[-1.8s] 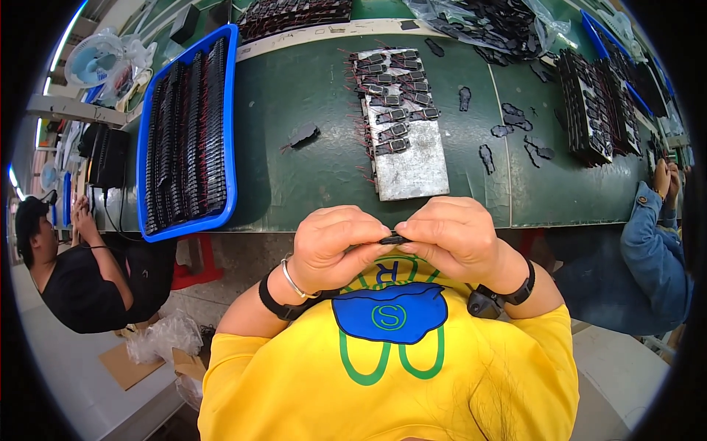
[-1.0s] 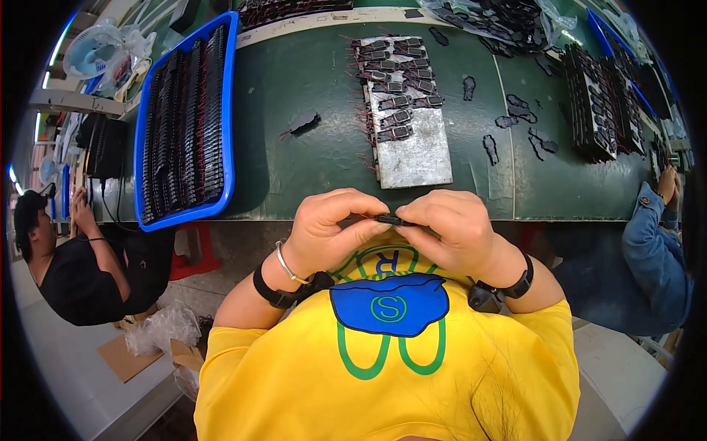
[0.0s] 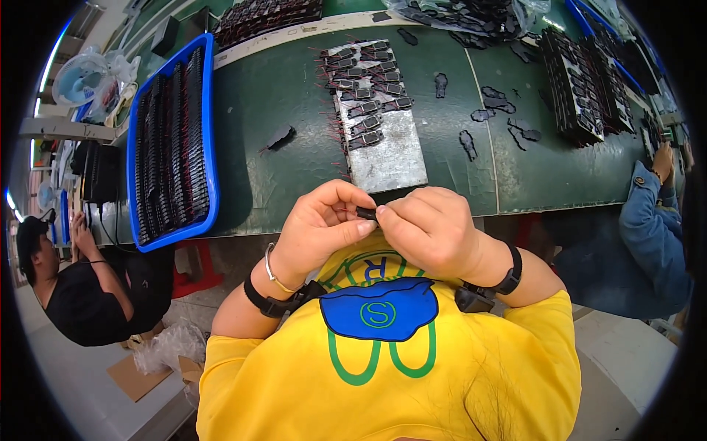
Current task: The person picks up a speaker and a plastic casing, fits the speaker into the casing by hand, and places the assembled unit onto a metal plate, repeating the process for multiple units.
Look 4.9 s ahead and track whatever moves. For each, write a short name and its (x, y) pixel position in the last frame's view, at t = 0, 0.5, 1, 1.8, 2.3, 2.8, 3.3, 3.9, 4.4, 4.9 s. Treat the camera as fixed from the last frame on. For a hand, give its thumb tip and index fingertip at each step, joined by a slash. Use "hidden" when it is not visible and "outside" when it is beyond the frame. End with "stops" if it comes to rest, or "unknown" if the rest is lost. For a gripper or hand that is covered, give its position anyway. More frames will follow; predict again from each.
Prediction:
black speaker unit with red wires: (368, 213) (353, 205) (361, 200) (371, 234) (377, 231) (373, 229) (313, 176) (284, 129) (284, 129) (292, 159)
black speaker unit with red wires: (282, 139) (282, 139) (282, 139) (282, 139) (282, 139) (282, 139) (282, 139) (282, 139) (288, 134) (290, 153)
left hand: (369, 227)/(370, 203) (345, 223)/(341, 198) (341, 213)/(345, 191) (370, 243)/(367, 229) (372, 247)/(369, 226) (362, 239)/(362, 219) (308, 197)/(304, 187) (273, 139)/(273, 134) (278, 136)/(275, 116) (292, 168)/(290, 149)
right hand: (396, 226)/(389, 214) (376, 237)/(373, 219) (379, 233)/(385, 222) (385, 240)/(386, 229) (387, 238)/(391, 225) (389, 234)/(392, 227) (395, 227)/(398, 216) (443, 191)/(448, 186) (448, 187)/(451, 182) (442, 188)/(449, 186)

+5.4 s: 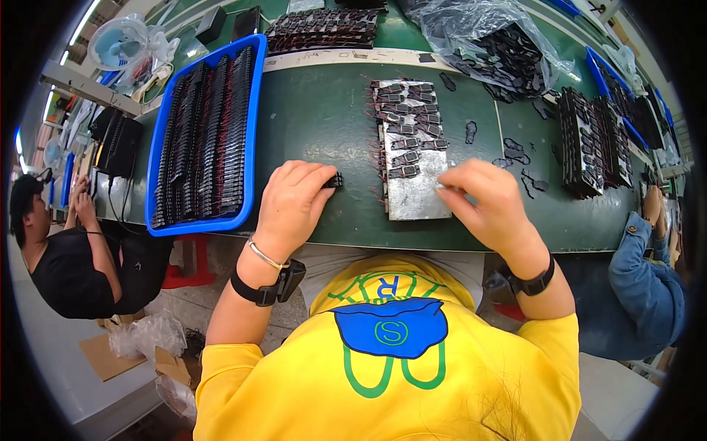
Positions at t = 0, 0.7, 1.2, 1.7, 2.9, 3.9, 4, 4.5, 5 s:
black speaker unit with red wires: (333, 182) (325, 168) stops
black speaker unit with red wires: (333, 176) (323, 162) stops
wired speaker in black housing: (403, 172) (407, 188) (408, 199) (409, 218) (405, 219) (408, 230) (411, 230) (404, 222) (393, 226)
left hand: (327, 190)/(331, 171) (380, 206)/(380, 181) (384, 207)/(386, 184) (393, 223)/(397, 203) (391, 224)/(393, 210) (390, 222)/(395, 226) (388, 219)/(393, 222) (382, 214)/(385, 216) (368, 215)/(372, 216)
right hand: (444, 193)/(448, 183) (423, 196)/(425, 181) (422, 209)/(425, 192) (411, 231)/(414, 210) (414, 233)/(417, 218) (412, 245)/(418, 227) (413, 246)/(424, 220) (484, 208)/(497, 190) (480, 185)/(490, 172)

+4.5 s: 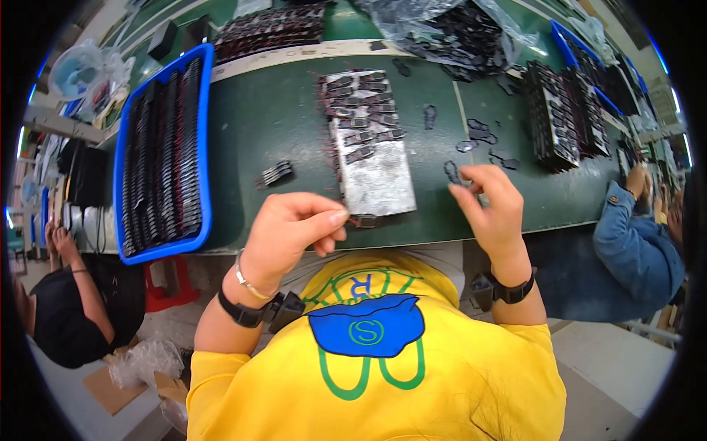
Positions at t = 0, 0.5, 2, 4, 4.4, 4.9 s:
wired speaker in black housing: (366, 220) (356, 226) (316, 221) (364, 230) stops
flat black plastic casing: (453, 173) (452, 165) (474, 179) (364, 230) (365, 229) (360, 224)
left hand: (342, 215)/(346, 216) (327, 218)/(333, 218) (292, 210)/(295, 213) (346, 222)/(358, 224) (347, 218)/(359, 221) (355, 233)/(356, 223)
right hand: (451, 195)/(463, 174) (445, 170)/(455, 156) (461, 191)/(470, 178) (384, 237)/(379, 224) stops

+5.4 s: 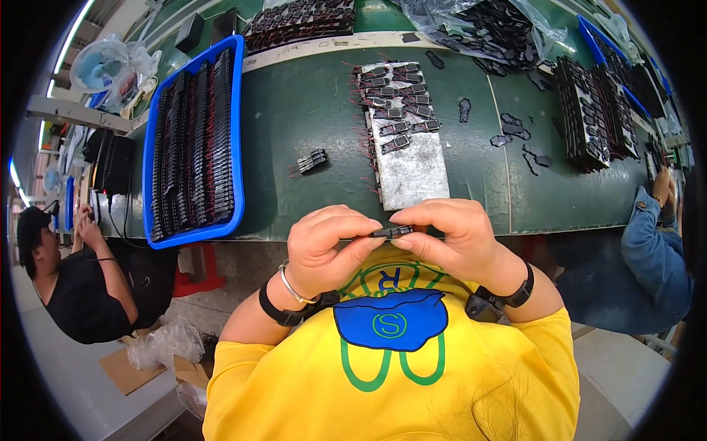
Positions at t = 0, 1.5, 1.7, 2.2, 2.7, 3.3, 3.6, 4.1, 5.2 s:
wired speaker in black housing: (392, 233) (381, 237) (326, 185) (313, 165) stops
wired speaker in black housing: (395, 144) (395, 144) (395, 144) (395, 144) (400, 164) (401, 217) (399, 214) (397, 215) (395, 227)
flat black plastic casing: (392, 230) (381, 236) (326, 184) (313, 166) stops
left hand: (378, 238)/(375, 225) (361, 237)/(362, 225) (321, 204)/(318, 193) (307, 178)/(304, 170) (357, 204)/(354, 187) (386, 216)/(390, 203) (390, 223)/(397, 214) (374, 218)/(382, 206) (366, 213)/(373, 219)
right hand: (401, 250)/(398, 219) (397, 239)/(405, 235) (404, 232)/(415, 228) (426, 170)/(431, 160) (413, 172)/(412, 157) (407, 227)/(406, 207) (407, 228)/(403, 206) (413, 228)/(410, 214) (434, 214)/(434, 195)

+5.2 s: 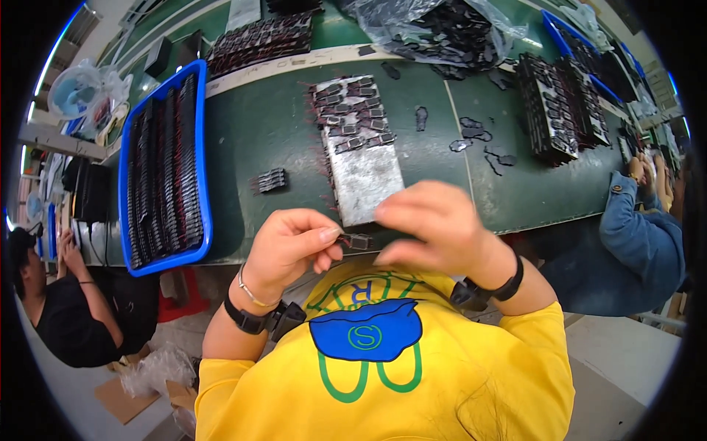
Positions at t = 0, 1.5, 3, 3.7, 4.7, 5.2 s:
wired speaker in black housing: (358, 241) hidden (357, 238) (362, 239) (360, 251) (360, 259)
flat black plastic casing: (421, 118) (442, 161) (469, 174) (366, 236) (361, 250) (360, 258)
right hand: (394, 226)/(392, 207) (452, 175)/(445, 166) (474, 186)/(475, 172) (385, 247)/(382, 233) (378, 257)/(376, 238) (372, 264)/(372, 250)

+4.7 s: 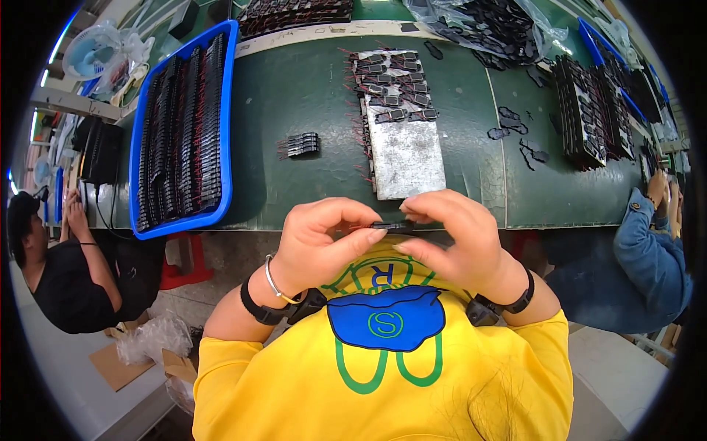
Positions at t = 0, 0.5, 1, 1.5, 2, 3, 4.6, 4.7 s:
wired speaker in black housing: (392, 226) (392, 235) (385, 228) (385, 236) (307, 159) (305, 152) stops
wired speaker in black housing: (391, 116) (391, 116) (391, 116) (391, 116) (391, 116) (381, 194) (390, 204) (390, 203)
flat black plastic casing: (392, 225) (392, 234) (385, 227) (385, 235) (309, 160) (305, 153) stops
left hand: (374, 234)/(375, 218) (384, 242)/(382, 230) (373, 237)/(368, 226) (364, 244)/(370, 228) (302, 169)/(301, 162) (366, 190)/(371, 182) (367, 207)/(370, 197) (365, 205)/(367, 195)
right hand: (408, 236)/(410, 214) (402, 242)/(404, 227) (394, 241)/(398, 220) (390, 241)/(399, 232) (433, 157)/(441, 144) (394, 207)/(394, 186) (396, 222)/(402, 191) (398, 222)/(405, 190)

